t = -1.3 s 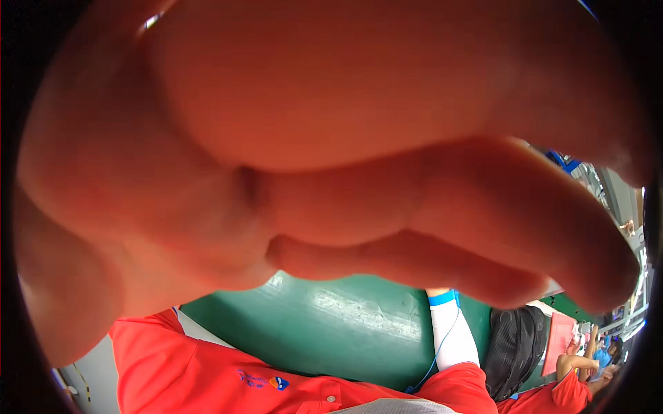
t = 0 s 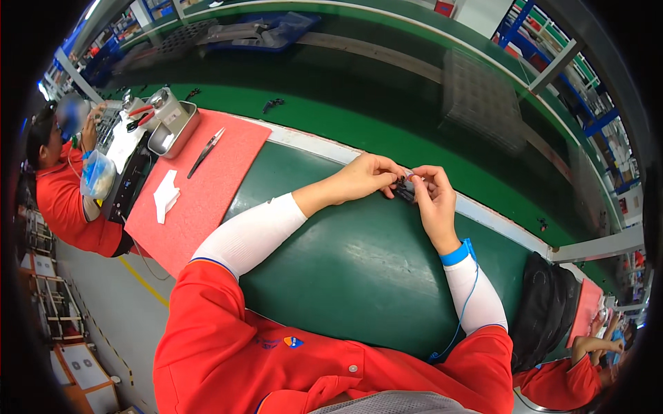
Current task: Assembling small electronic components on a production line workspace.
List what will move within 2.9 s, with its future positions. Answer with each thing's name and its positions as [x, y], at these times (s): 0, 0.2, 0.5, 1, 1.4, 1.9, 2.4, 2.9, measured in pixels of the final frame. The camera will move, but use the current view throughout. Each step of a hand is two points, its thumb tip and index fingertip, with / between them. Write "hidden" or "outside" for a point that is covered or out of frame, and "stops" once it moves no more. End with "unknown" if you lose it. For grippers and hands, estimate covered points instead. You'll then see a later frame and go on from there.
small black electronic component: [405, 189] [405, 191] [397, 191] [399, 196] [399, 198] [395, 196] [390, 193] [405, 182]
right hand: [414, 179]/[416, 176] [413, 180]/[415, 173] [411, 183]/[413, 173] [410, 184]/[410, 178] [409, 182]/[409, 178] [405, 181]/[397, 192] [404, 185]/[406, 180] [415, 181]/[410, 180]

